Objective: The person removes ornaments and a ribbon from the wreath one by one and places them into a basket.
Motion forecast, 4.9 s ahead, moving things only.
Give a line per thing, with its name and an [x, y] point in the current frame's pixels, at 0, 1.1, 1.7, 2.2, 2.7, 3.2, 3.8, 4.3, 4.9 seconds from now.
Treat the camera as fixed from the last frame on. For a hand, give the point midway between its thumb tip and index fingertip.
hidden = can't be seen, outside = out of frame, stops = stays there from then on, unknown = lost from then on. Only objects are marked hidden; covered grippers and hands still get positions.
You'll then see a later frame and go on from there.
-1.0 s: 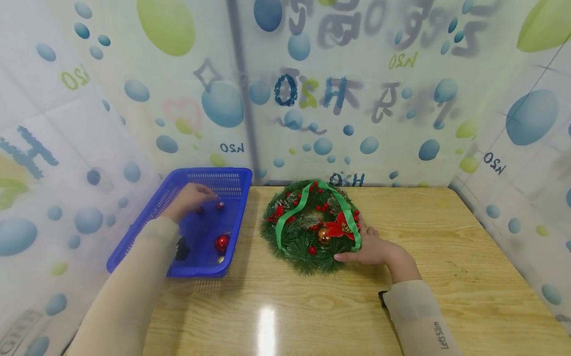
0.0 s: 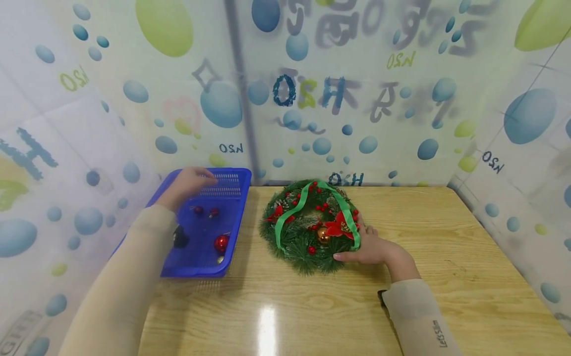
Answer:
green satin ribbon: [317, 184] [317, 184] [317, 184] [317, 184] [317, 184] [343, 189] [339, 180] [338, 173] [329, 177]
left hand: [211, 180] [302, 169] [335, 201] [338, 207] [346, 204] [340, 199] [328, 184] [329, 178] [316, 175]

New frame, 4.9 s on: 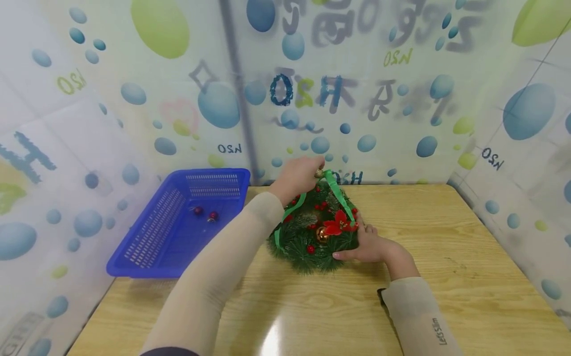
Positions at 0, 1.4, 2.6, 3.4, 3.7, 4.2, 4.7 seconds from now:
small pale gold ball ornament: [319, 174] [235, 168] [192, 215] [199, 222] stops
green satin ribbon: [327, 176] [316, 182] stops
left hand: [314, 175] [230, 169] [188, 217] [188, 211] [195, 207] [220, 195] [286, 192]

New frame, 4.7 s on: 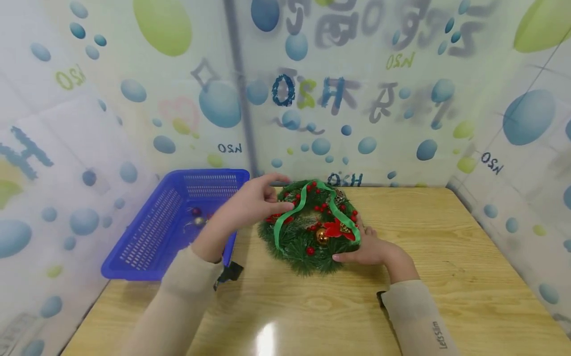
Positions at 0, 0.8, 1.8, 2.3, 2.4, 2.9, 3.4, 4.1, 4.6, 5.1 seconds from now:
large shiny gold ball ornament: [322, 236] [322, 236] [318, 233] [320, 234] [322, 231] [314, 217] [289, 201] [215, 200] [176, 216] [186, 226]
left hand: [287, 193] [315, 217] [323, 235] [322, 236] [321, 233] [311, 218] [285, 198] [212, 199] [177, 216] [185, 227]

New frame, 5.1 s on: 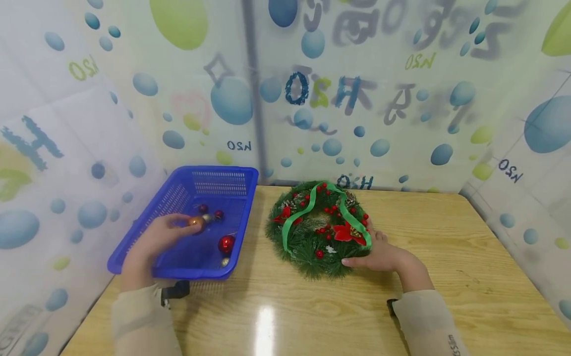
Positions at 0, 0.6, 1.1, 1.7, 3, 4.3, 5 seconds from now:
large shiny gold ball ornament: [195, 224] [201, 234] [218, 227] stops
left hand: [193, 225] [192, 226] [190, 221] [202, 208] [267, 204] [281, 238] [283, 226]

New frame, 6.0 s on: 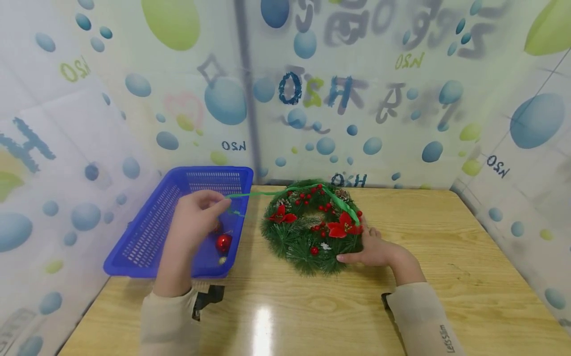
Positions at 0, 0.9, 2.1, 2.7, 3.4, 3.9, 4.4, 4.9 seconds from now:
green satin ribbon: [296, 188] [266, 196] [248, 202] stops
left hand: [223, 201] [172, 199] [150, 217] [173, 201] [294, 180] [300, 189] [296, 192] [290, 176]

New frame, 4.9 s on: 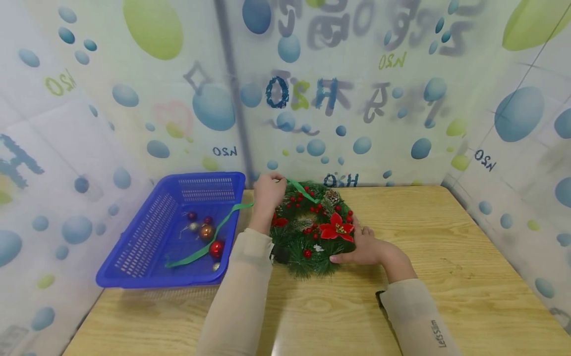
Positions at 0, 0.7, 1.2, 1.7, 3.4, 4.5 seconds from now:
green satin ribbon: [242, 206] [254, 165] [212, 154] [168, 180] [192, 225] [192, 225]
left hand: [281, 179] [249, 163] [200, 150] [151, 142] [169, 202] [203, 159]

